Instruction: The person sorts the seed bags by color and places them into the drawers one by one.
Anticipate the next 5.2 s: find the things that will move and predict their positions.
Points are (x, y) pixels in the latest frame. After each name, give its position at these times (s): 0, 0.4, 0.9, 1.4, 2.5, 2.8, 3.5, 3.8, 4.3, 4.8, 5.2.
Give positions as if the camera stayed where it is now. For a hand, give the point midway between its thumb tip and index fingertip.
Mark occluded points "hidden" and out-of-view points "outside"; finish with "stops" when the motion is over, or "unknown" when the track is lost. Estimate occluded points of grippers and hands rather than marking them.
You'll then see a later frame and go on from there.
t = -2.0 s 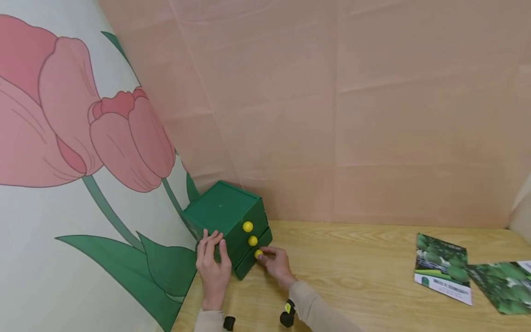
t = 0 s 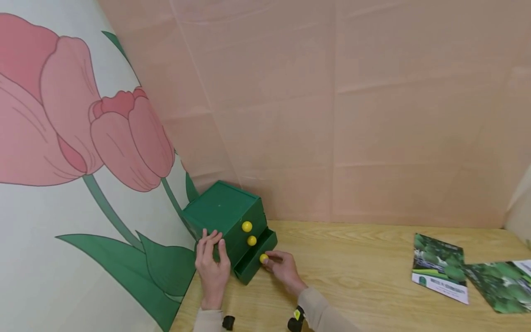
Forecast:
green bottom drawer with yellow knob: (256, 255) (257, 256) (258, 258) (260, 258) (261, 260) (262, 261) (264, 262) (264, 262) stops
right hand: (274, 257) (276, 259) (278, 261) (280, 262) (285, 265) (286, 266) (289, 268) (290, 270) (293, 271) (296, 274) (298, 275)

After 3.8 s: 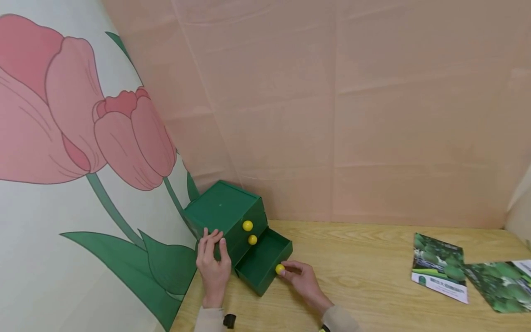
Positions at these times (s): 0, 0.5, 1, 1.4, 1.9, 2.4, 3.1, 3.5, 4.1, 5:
left hand: (233, 237) (233, 237) (233, 237) (233, 237) (233, 237) (233, 237) (233, 236) (235, 237) (251, 247) (321, 267)
right hand: (290, 269) (293, 271) (296, 273) (298, 274) (300, 276) (302, 278) (304, 279) (311, 279) (339, 273) (393, 259)

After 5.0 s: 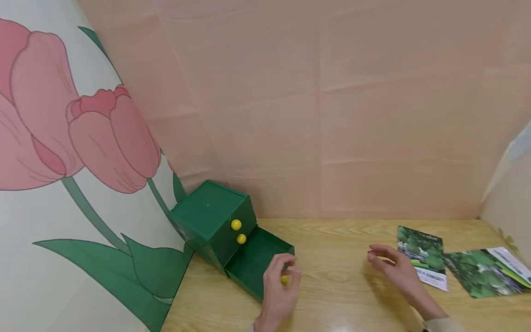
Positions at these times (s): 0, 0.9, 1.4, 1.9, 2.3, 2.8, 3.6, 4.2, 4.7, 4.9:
green seed bag with white label: (423, 255) (423, 255) (423, 255) (423, 255) (423, 255) (418, 256) (414, 257) (411, 259) (403, 254) (403, 256)
left hand: (309, 264) (365, 289) (386, 291) (401, 299) (415, 302) (425, 302) (430, 292) (428, 288) (415, 281) (414, 281)
right hand: (378, 252) (406, 239) (416, 230) (424, 228) (432, 232) (433, 238) (431, 239) (431, 237) stops

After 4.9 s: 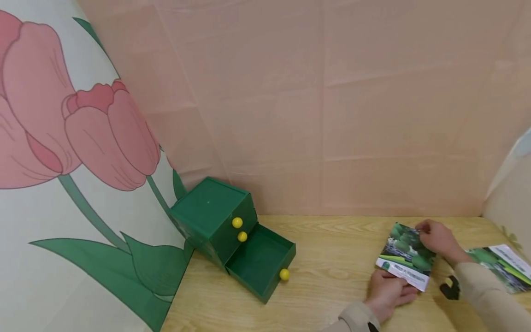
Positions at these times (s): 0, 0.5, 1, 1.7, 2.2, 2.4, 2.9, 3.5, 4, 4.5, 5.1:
green seed bag with white label: (407, 255) (406, 256) (402, 260) (397, 265) (393, 266) (390, 266) (383, 263) (376, 261) (369, 260) (361, 255) (347, 251)
left hand: (416, 280) (412, 278) (405, 280) (394, 281) (388, 283) (385, 282) (378, 281) (369, 277) (361, 276) (352, 271) (338, 269)
right hand: (432, 231) (430, 231) (427, 231) (424, 239) (420, 240) (419, 239) (414, 236) (408, 236) (401, 235) (394, 230) (382, 227)

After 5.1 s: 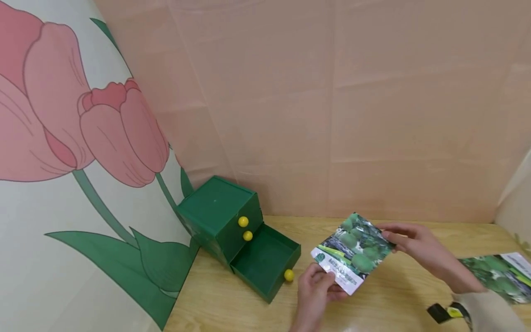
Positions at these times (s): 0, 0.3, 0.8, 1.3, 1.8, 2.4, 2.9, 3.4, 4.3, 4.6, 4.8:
green seed bag with white label: (353, 253) (346, 252) (334, 251) (322, 252) (310, 252) (297, 250) (288, 249) (280, 248) (271, 251) (269, 252) (267, 255)
left hand: (344, 271) (336, 272) (325, 272) (313, 273) (302, 271) (289, 270) (281, 270) (274, 271) (266, 275) stops
right hand: (389, 230) (384, 231) (373, 230) (361, 232) (347, 233) (335, 231) (327, 229) (317, 229) (306, 232) (303, 235) (302, 237)

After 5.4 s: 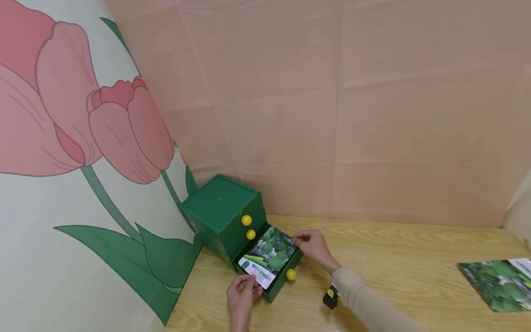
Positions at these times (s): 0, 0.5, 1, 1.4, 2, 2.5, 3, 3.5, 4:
left hand: (265, 278) (265, 279) (265, 279) (265, 279) (270, 277) (288, 275) (326, 277) (347, 275) (364, 279)
right hand: (303, 240) (303, 241) (303, 242) (304, 242) (318, 238) (347, 238) (380, 241) (411, 244) (458, 248)

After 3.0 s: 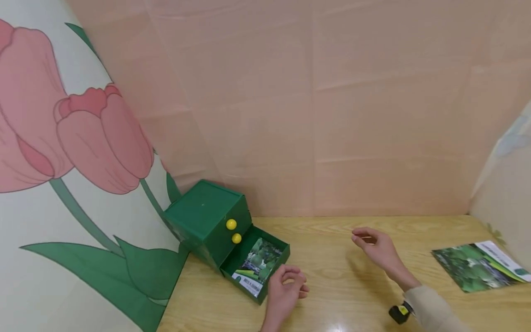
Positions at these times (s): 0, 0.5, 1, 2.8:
left hand: (312, 274) (333, 271) (348, 273) (409, 297)
right hand: (362, 235) (390, 235) (431, 236) (498, 256)

